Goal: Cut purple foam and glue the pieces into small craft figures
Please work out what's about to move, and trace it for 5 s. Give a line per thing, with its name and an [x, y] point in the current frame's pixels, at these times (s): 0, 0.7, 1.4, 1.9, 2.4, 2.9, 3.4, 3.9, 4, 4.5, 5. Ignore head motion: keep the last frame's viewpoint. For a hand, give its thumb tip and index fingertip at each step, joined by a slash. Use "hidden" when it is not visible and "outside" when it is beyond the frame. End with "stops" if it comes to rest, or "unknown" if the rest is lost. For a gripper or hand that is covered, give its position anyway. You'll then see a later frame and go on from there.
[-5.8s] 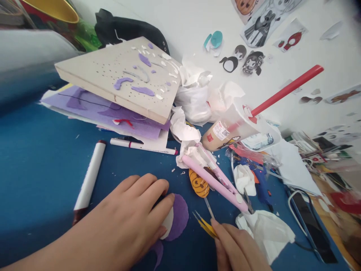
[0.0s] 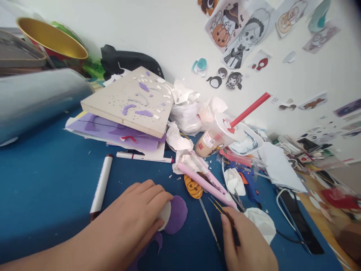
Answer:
purple foam circle: [177, 215] [174, 205] [172, 199] [171, 178] [175, 179] [172, 179] [174, 180] [173, 178] [172, 181] [170, 204] [166, 201]
small white oval cutout: [165, 215] [161, 214] [166, 220] [172, 199] [178, 199] [178, 201] [175, 206] [176, 206] [173, 208] hidden hidden
yellow tweezers: [226, 217] outside stops
left hand: [162, 211]/[171, 210] [161, 203]/[164, 195] [170, 188]/[160, 188] [168, 177]/[161, 181] [174, 183]/[171, 184] [169, 178]/[166, 184] [174, 192]/[165, 189] [177, 190]/[169, 184] [178, 197]/[171, 184] [161, 193]/[172, 188] [172, 209]/[171, 189]
right hand: [223, 220]/[223, 210] [188, 202]/[179, 193] [177, 179]/[171, 173] [176, 183]/[178, 182] [179, 184]/[183, 182] [181, 185]/[182, 186] [178, 187]/[178, 185] [176, 188]/[176, 178] [175, 189]/[175, 178] [178, 220]/[173, 198] [178, 205]/[167, 205]

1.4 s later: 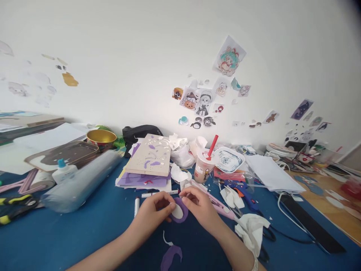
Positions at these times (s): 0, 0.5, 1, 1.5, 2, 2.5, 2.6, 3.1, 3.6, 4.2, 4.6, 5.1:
purple foam circle: [182, 211] [179, 197] [181, 198] [180, 199] [181, 199] [180, 197] [179, 199] [181, 212] [178, 212] [181, 209] [183, 210] [185, 217]
small white oval cutout: [177, 212] [178, 202] [181, 202] [182, 205] [181, 207] [181, 205] [179, 207] hidden hidden [173, 228] stops
left hand: [179, 203]/[174, 207] [176, 195]/[174, 201] [180, 199]/[181, 204] [177, 197]/[177, 205] [181, 203]/[178, 208] [181, 201]/[179, 204] [183, 205]/[180, 204] [175, 209]/[181, 205] [183, 218]/[181, 207] [182, 213]/[180, 214] [186, 210]/[186, 216] [188, 213]/[188, 221]
right hand: [183, 200]/[179, 197] [184, 202]/[184, 202] [185, 202]/[187, 201] [186, 203]/[187, 204] [185, 206]/[185, 204] [183, 205]/[182, 199] [183, 206]/[182, 199] [185, 218]/[181, 208] [185, 213]/[179, 215] [186, 197]/[186, 206] [181, 206]/[182, 191] [185, 203]/[182, 191]

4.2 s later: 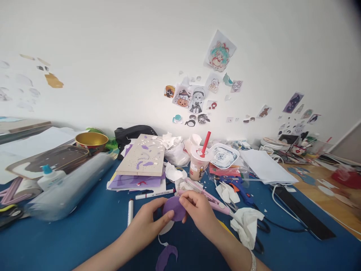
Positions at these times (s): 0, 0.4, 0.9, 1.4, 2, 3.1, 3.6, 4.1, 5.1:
purple foam circle: [174, 209] [176, 209] [178, 216] [172, 208] [166, 203] [172, 210] [171, 204] [166, 195] [184, 173]
pink mini hair straightener: [212, 201] [212, 201] [212, 201] [212, 201] [212, 201] [197, 199] [210, 200] [201, 194] [212, 182]
left hand: [176, 213]/[174, 214] [178, 210]/[180, 215] [180, 212]/[182, 220] [164, 193]/[180, 206] [162, 195]/[179, 193] [171, 205]/[186, 206] [174, 215]/[168, 184] [170, 196]/[167, 208] [187, 174]/[185, 181]
right hand: [179, 196]/[179, 205] [174, 206]/[176, 190] [178, 202]/[175, 190] [184, 211]/[173, 207] [180, 208]/[173, 188] [204, 181]/[201, 194] [174, 203]/[176, 195] [199, 200]/[204, 191] [212, 188]/[203, 186]

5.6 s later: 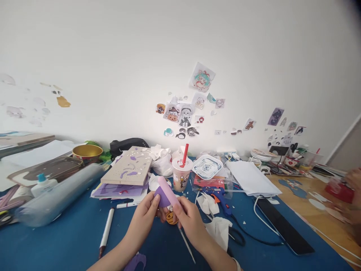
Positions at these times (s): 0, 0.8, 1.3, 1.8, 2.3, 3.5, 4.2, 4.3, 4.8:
purple foam circle: [163, 196] [165, 198] [177, 205] [171, 209] [172, 210] [176, 208] [173, 215] [173, 212] [175, 209]
pink mini hair straightener: [171, 196] [173, 196] [184, 194] [189, 190] [192, 190] [192, 188] [186, 191] [191, 189] [191, 190]
left hand: [165, 194]/[162, 203] [164, 197]/[165, 205] [169, 213]/[177, 201] [171, 206]/[174, 194] [181, 225]/[179, 202] [176, 226]/[178, 212] [174, 206]/[172, 219] stops
right hand: [174, 203]/[171, 210] [177, 201]/[173, 209] [185, 195]/[179, 197] [177, 202]/[182, 193] [180, 200]/[183, 193] [183, 200]/[185, 191] [179, 202]/[181, 194] [180, 199]/[182, 192] [181, 197]/[185, 190]

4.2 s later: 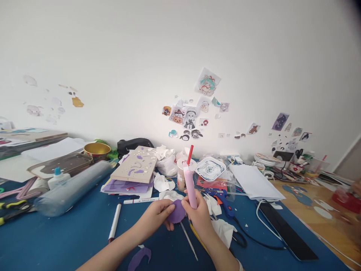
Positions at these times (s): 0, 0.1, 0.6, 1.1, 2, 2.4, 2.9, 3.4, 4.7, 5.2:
purple foam circle: [177, 212] [178, 209] [179, 206] [174, 196] [175, 197] [176, 197] [174, 197] [179, 198] [173, 203] [172, 202]
pink mini hair straightener: [191, 190] [195, 188] [196, 188] [178, 194] [181, 193] [185, 191] [181, 195] [178, 197] [174, 194] [176, 194]
left hand: [179, 203]/[176, 216] [180, 204]/[178, 213] [180, 205]/[176, 213] [173, 196]/[171, 206] [173, 198]/[171, 208] [174, 198]/[171, 209] [174, 198]/[172, 208] [175, 199]/[175, 204] [175, 204]/[175, 223] [173, 203]/[174, 222]
right hand: [183, 200]/[185, 193] [184, 197]/[186, 190] [185, 195]/[188, 189] [180, 200]/[178, 206] [183, 198]/[179, 204] [188, 195]/[182, 203] [180, 204]/[180, 205] [177, 207]/[177, 206] [185, 202]/[183, 196] [181, 203]/[185, 196]

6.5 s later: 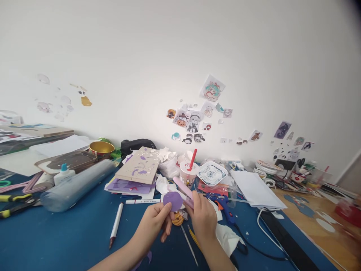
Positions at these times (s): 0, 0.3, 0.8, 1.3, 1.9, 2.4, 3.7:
pink mini hair straightener: [185, 192] [176, 201] [174, 201] [173, 199] [177, 195] [187, 195] [186, 223]
left hand: [175, 201]/[174, 219] [177, 202]/[177, 217] [178, 206]/[178, 223] [177, 204]/[177, 220] [178, 206]/[178, 223] [176, 207]/[176, 227] [180, 210]/[181, 226]
right hand: [187, 200]/[194, 191] [187, 204]/[186, 198] [188, 203]/[185, 200] [187, 203]/[184, 199] [189, 199]/[188, 194] [180, 205]/[186, 201] [198, 196]/[191, 205]

